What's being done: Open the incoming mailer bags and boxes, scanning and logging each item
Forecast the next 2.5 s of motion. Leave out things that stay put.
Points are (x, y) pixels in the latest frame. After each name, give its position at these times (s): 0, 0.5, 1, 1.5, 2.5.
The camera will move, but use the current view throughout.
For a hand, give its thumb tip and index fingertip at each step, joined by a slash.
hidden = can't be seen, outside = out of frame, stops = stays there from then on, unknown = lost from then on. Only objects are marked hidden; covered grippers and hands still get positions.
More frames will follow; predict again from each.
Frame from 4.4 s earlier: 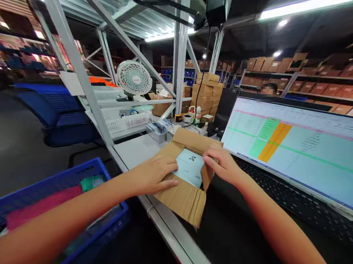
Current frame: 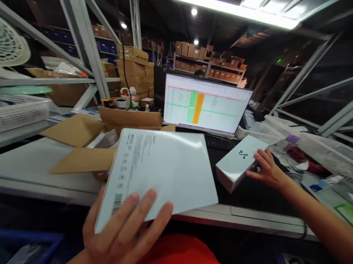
light blue product box with loose flap: hidden (197, 164) (184, 155) (187, 163) (187, 163)
light blue sealed product box: (242, 163) (255, 171) (232, 176) (220, 170) (220, 170)
bunch of small white plastic packets: (106, 139) (106, 139) (106, 139) (106, 139) (102, 146)
right hand: (248, 170)/(241, 175) (261, 178)/(266, 171) (247, 184)/(232, 159) (205, 148)/(193, 137) (115, 142)/(116, 146)

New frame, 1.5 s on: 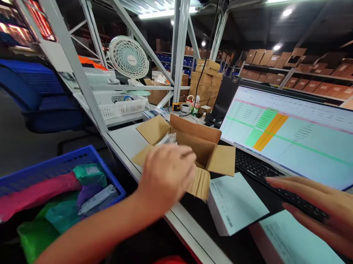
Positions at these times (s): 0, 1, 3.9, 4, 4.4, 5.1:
brown cardboard box: (190, 150) (190, 150) (190, 150) (190, 150) (190, 150) (166, 123)
bunch of small white plastic packets: (168, 139) (165, 144) (331, 233) (341, 233) (344, 234) (349, 236)
left hand: (192, 162)/(195, 157) (160, 137)/(161, 138) unknown
right hand: (287, 208)/(269, 182) (174, 144)/(174, 147) (348, 238)/outside outside outside outside/(337, 260)

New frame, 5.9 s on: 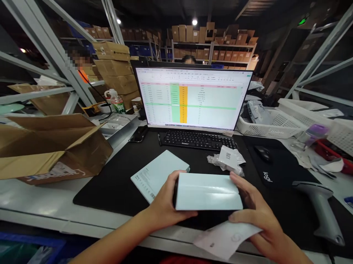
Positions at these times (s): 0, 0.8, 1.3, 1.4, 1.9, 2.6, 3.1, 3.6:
light blue product box with loose flap: (159, 175) (154, 183) (147, 179) (147, 179) (122, 194) (115, 200) (122, 210) (137, 216)
light blue sealed product box: (208, 192) (234, 186) (206, 166) (204, 167) (189, 174) (129, 204) stops
flat white sachet: (226, 238) (263, 195) (213, 178) (214, 176) (215, 175) (108, 183) (121, 173) (127, 186)
left hand: (195, 216)/(183, 170) (141, 185)/(141, 174) (136, 202)/(117, 180) (137, 200)/(120, 181) (123, 194)/(111, 179) (118, 213)/(105, 178) (129, 220)/(113, 179) (136, 232)/(113, 186)
right hand: (238, 222)/(226, 223) (264, 195)/(259, 195) (224, 172)/(215, 174) (222, 173)/(212, 173) (218, 176)/(205, 170) (131, 186)/(112, 186) (129, 175)/(133, 185) (144, 190)/(122, 193)

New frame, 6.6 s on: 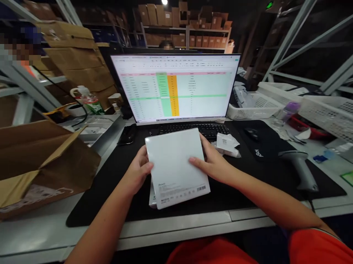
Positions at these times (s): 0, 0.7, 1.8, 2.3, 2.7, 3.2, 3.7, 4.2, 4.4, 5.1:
light blue sealed product box: (177, 167) (144, 144) (154, 148) (112, 172) (111, 178) (106, 177) stops
grey barcode scanner: (298, 167) hidden (264, 162) hidden hidden hidden (295, 160) stops
left hand: (153, 159)/(157, 145) (146, 160)/(132, 150) (145, 157)/(140, 152) (98, 173)/(105, 176) (90, 177)/(94, 178) (148, 158)/(148, 154) (167, 154)/(166, 155) (162, 153)/(157, 155) stops

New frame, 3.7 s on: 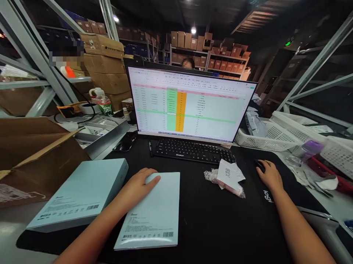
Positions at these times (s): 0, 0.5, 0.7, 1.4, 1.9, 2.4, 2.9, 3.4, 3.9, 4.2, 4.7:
light blue product box with loose flap: (153, 210) (153, 210) (153, 210) (153, 210) (153, 210) (167, 227) (176, 218) stops
bunch of small white plastic packets: (227, 177) (227, 177) (227, 177) (227, 177) (227, 177) (226, 177) (219, 188) stops
black computer mouse: (260, 166) (261, 166) (261, 166) (262, 167) (253, 160) (263, 166) (263, 166) (263, 166) (262, 166) (261, 166) (261, 163)
left hand: (159, 176)/(158, 175) (154, 174)/(149, 173) (153, 174)/(149, 174) (154, 175)/(150, 174) (155, 175)/(150, 175) (168, 190)/(162, 192) (170, 174)/(165, 183) (177, 158)/(175, 148) (173, 159)/(172, 151) stops
right hand: (258, 167)/(258, 161) (258, 167)/(259, 161) (259, 167)/(261, 161) (224, 160)/(222, 159) (247, 161)/(245, 158) (234, 174)/(229, 172) (237, 167)/(235, 162) (257, 167)/(260, 160) (258, 167)/(258, 161) (258, 167)/(258, 161) (258, 165)/(260, 157)

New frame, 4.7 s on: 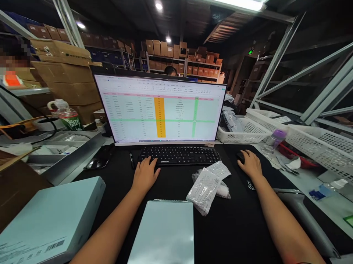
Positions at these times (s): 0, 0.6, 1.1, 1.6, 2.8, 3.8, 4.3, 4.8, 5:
right hand: (240, 159)/(241, 151) (216, 160)/(208, 155) (212, 163)/(202, 162) (225, 155)/(221, 150) (235, 161)/(237, 151) (212, 159)/(208, 156) (211, 158)/(209, 157) (239, 160)/(243, 152) (239, 161)/(239, 154)

